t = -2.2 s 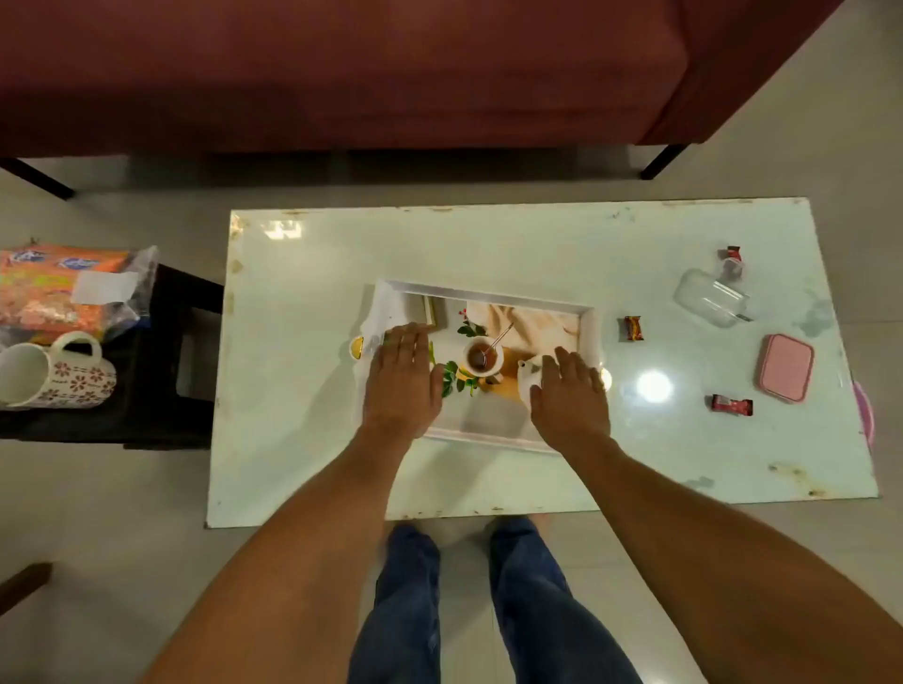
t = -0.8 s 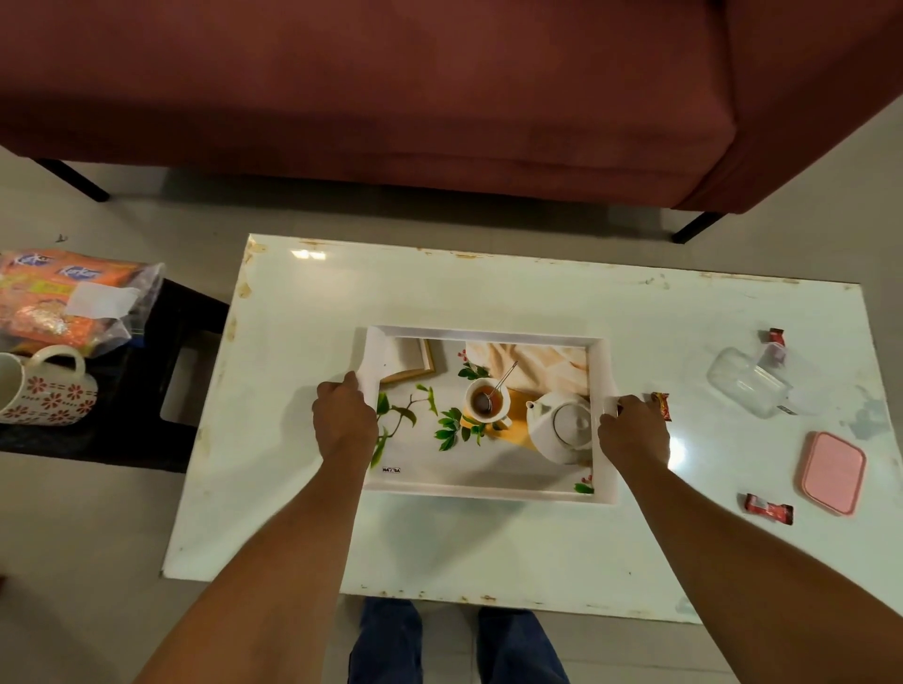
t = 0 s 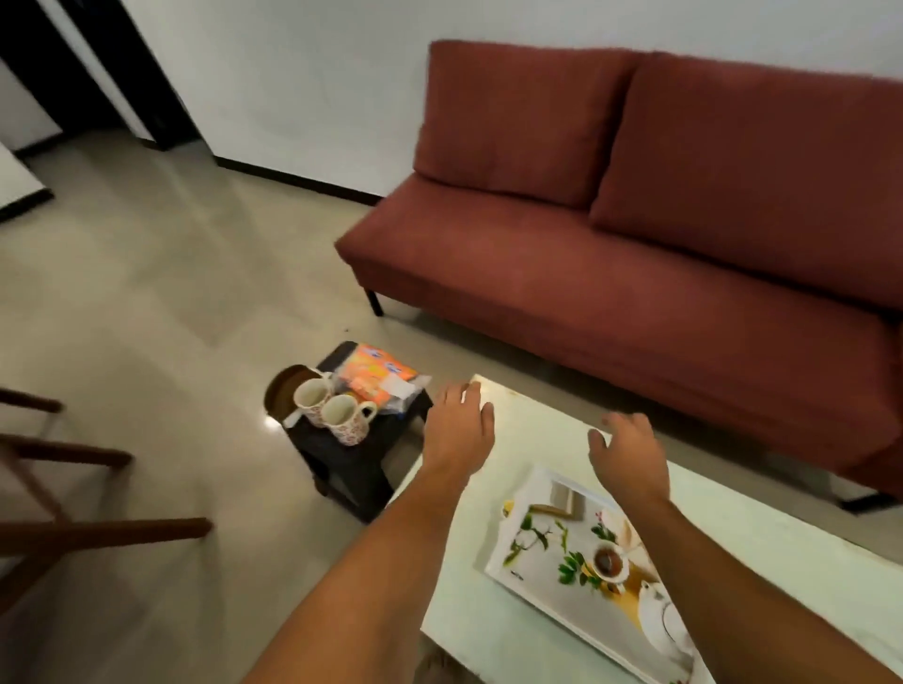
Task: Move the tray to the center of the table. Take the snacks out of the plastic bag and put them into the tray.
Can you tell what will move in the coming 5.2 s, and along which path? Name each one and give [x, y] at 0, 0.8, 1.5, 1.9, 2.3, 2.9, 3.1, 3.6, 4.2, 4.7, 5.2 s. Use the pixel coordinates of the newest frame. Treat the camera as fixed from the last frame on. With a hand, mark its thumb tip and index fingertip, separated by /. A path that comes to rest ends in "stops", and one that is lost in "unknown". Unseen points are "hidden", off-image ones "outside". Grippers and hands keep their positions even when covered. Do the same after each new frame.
clear zip bag with blue seal: [381, 378] [381, 378] [378, 372] [376, 370] [418, 372] [532, 432] [576, 454] [631, 330] [705, 245] [731, 169] [615, 168]
left hand: [485, 402]/[473, 386] [339, 368]/[335, 347] [368, 392]/[371, 375] [367, 389]/[371, 364] [386, 351]/[386, 317] [506, 425]/[489, 464] [532, 444]/[527, 443] [699, 273]/[673, 261] [744, 46]/[725, 49] outside outside
right hand: [597, 432]/[605, 424] [375, 402]/[382, 374] [388, 421]/[374, 375] [392, 410]/[374, 371] [438, 359]/[430, 346] [605, 436]/[583, 413] [645, 499]/[634, 473] [760, 328]/[815, 284] outside/[894, 32] outside [835, 38]/[846, 48]

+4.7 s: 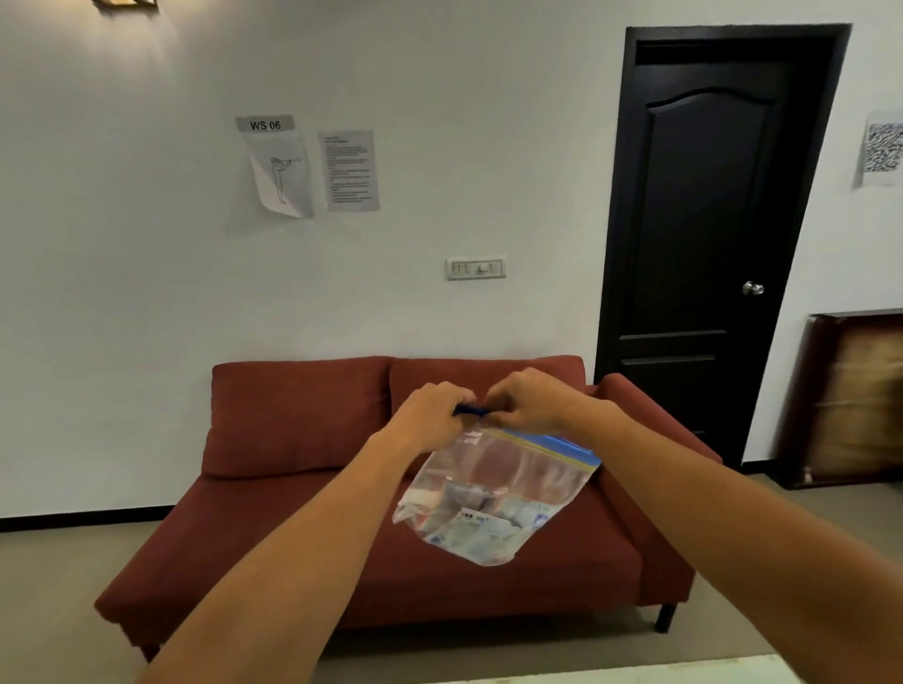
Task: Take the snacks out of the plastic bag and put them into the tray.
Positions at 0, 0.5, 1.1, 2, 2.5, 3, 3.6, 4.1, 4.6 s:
clear zip bag with blue seal: [494, 489] [439, 499] [446, 478] [504, 509] [534, 547] [569, 594] [527, 595] [511, 583] [494, 615]
orange snack packet: hidden hidden hidden hidden hidden hidden [506, 553] [560, 493] [622, 635]
left hand: [474, 423]/[471, 426] [413, 400]/[418, 397] [442, 406]/[446, 406] [499, 451]/[486, 469] [464, 462]/[459, 493] [514, 485]/[511, 516] [481, 494]/[483, 522] [465, 512]/[460, 528] [449, 560]/[445, 576]
right hand: [485, 420]/[488, 418] [504, 434]/[509, 435] [515, 425]/[506, 393] [517, 428]/[498, 427] [602, 473]/[592, 474] [519, 513]/[517, 525] [497, 518]/[498, 523] [561, 465]/[573, 474] [637, 623]/[636, 627]

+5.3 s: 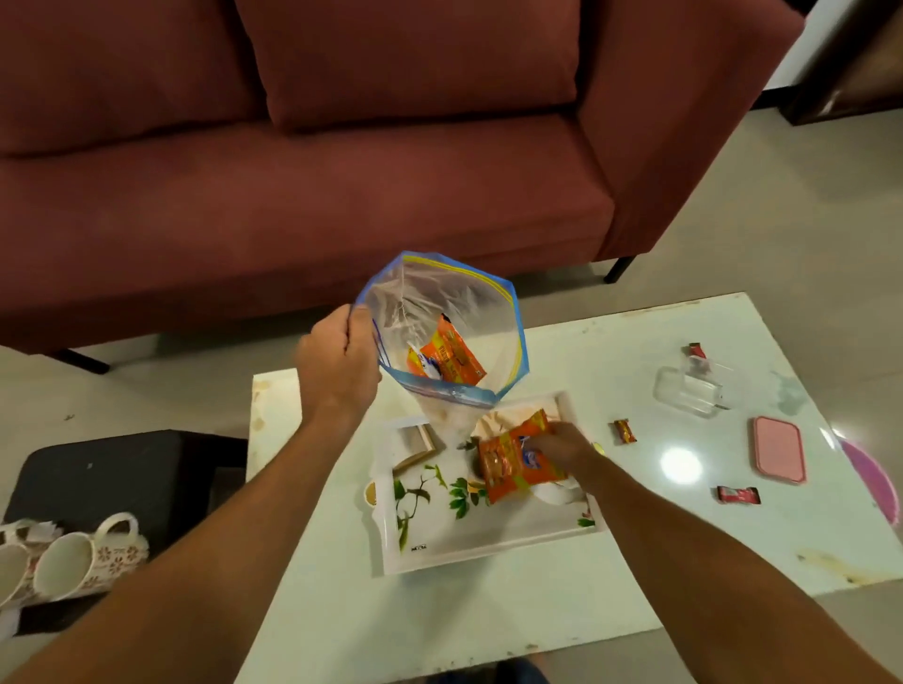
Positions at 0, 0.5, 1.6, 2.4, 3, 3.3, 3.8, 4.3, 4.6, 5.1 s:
clear zip bag with blue seal: [444, 336] [422, 379] [326, 362] [372, 379] [368, 375] [387, 363] [350, 336] [313, 399] [292, 424] [319, 445]
orange snack packet: hidden hidden [503, 91] [455, 508] [474, 524] stops
orange snack packet: hidden hidden [281, 422] [349, 391] [334, 385] [331, 407] [314, 294] [497, 188] [486, 409] [476, 452]
left hand: [357, 307]/[366, 346] [342, 310]/[342, 357] [184, 262]/[207, 295] [280, 322]/[286, 361] [271, 266]/[272, 320] [255, 217]/[282, 288] [169, 234]/[203, 286] [192, 340]/[212, 370] [185, 382]/[202, 419] [249, 381]/[254, 416]
right hand: [528, 449]/[533, 442] [429, 321]/[418, 342] [490, 109]/[526, 80] [462, 516]/[477, 504] [346, 295]/[338, 310] [375, 343]/[407, 335] [275, 243]/[322, 256] [537, 133]/[541, 157] [493, 389]/[502, 395] [485, 463]/[496, 469]

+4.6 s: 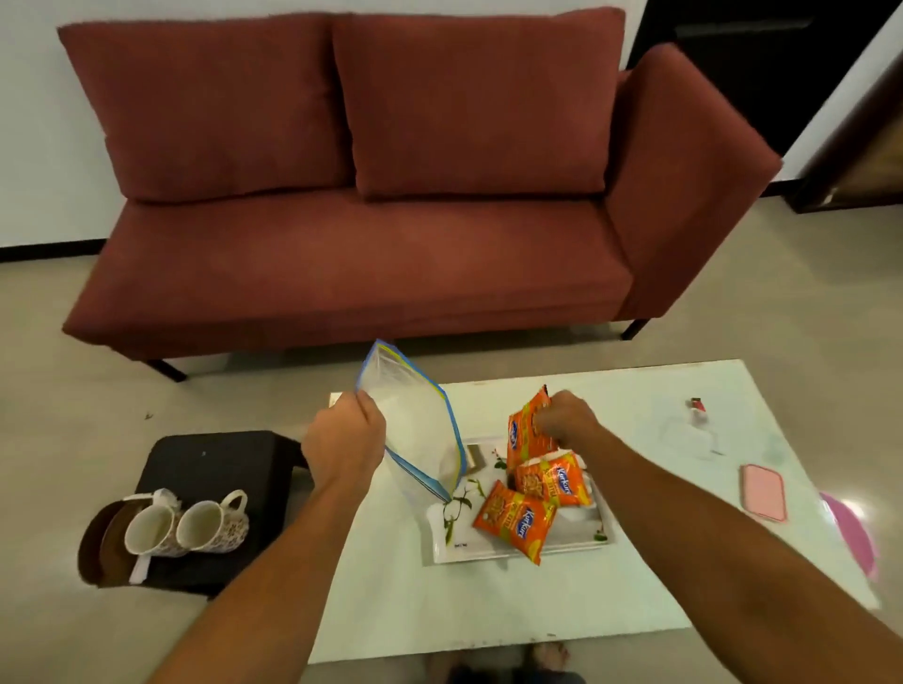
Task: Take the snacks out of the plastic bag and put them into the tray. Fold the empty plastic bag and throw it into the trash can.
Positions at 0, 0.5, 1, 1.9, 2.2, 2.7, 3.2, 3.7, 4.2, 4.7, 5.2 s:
clear zip bag with blue seal: [412, 426] [428, 442] [425, 382] [619, 159] [645, 124] [637, 180] [623, 168] [654, 161] [581, 126] [634, 143] [604, 179]
orange snack packet: [531, 432] [513, 470] [527, 495] hidden hidden hidden hidden hidden hidden hidden hidden
left hand: [354, 392]/[354, 417] [389, 395]/[384, 418] [448, 295]/[415, 323] [493, 153]/[506, 136] [502, 96]/[510, 74] [457, 134]/[491, 108] [391, 132]/[461, 123] [622, 152]/[558, 41] [555, 115]/[557, 133] [604, 63]/outside [557, 133]/[531, 80]
right hand: [539, 416]/[545, 422] [524, 477]/[531, 483] [491, 362]/[478, 342] [765, 142]/[734, 113] [812, 88]/[794, 45] [838, 118]/[825, 100] [790, 33]/[775, 18] outside [574, 69]/[573, 49] [674, 67]/[640, 26] [677, 118]/[643, 104]

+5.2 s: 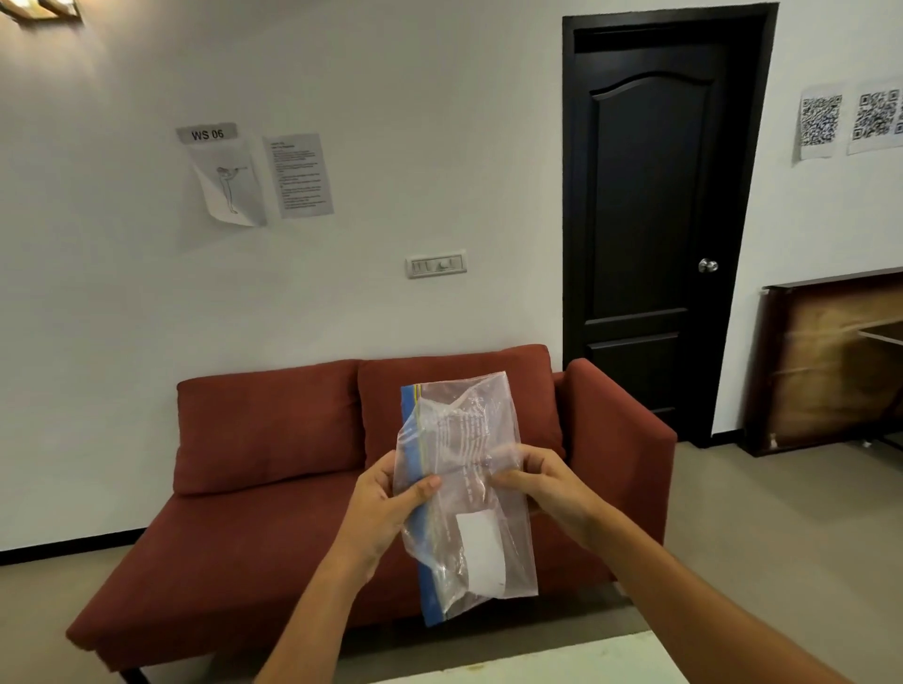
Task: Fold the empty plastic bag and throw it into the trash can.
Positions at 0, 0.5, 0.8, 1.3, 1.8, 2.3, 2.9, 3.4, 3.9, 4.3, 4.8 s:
clear zip bag with blue seal: [466, 494] [477, 498] [478, 508] [466, 469] [463, 431] [463, 438] [476, 431] [467, 428] [478, 447] [479, 445] [509, 437]
left hand: [439, 479]/[432, 455] [431, 496]/[436, 476] [408, 500]/[422, 493] [452, 459]/[432, 443] [444, 421]/[427, 405] [451, 455]/[447, 444] [461, 444]/[457, 431] [446, 416]/[454, 419] [445, 444]/[461, 431] [440, 444]/[463, 442] [464, 434]/[485, 418]
right hand: [487, 469]/[478, 461] [499, 465]/[487, 465] [499, 469]/[489, 466] [500, 439]/[480, 429] [493, 424]/[484, 415] [498, 421]/[492, 406] [486, 424]/[480, 408] [493, 425]/[480, 414] [507, 441]/[486, 441] [515, 436]/[486, 424] [517, 428]/[523, 435]

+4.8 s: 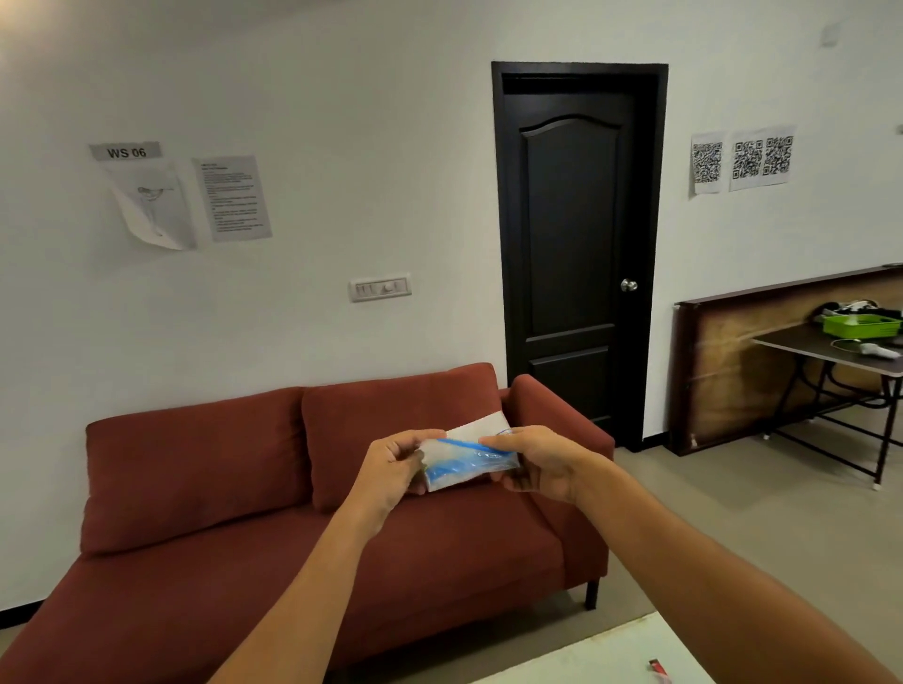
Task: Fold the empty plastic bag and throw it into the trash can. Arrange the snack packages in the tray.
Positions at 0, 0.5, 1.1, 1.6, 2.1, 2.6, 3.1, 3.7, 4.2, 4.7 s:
clear zip bag with blue seal: [468, 453] [493, 453] [639, 481] [809, 529] outside outside outside outside outside hidden
left hand: [424, 454]/[444, 436] [496, 458]/[492, 449] [626, 492]/[620, 487] [803, 541]/[791, 539] [896, 639]/[881, 634] outside outside outside [609, 654]/[594, 640] outside
right hand: [475, 444]/[481, 450] [502, 448]/[501, 433] [653, 471]/[658, 479] [845, 522]/[830, 529] outside outside outside outside [629, 647]/[619, 647] outside

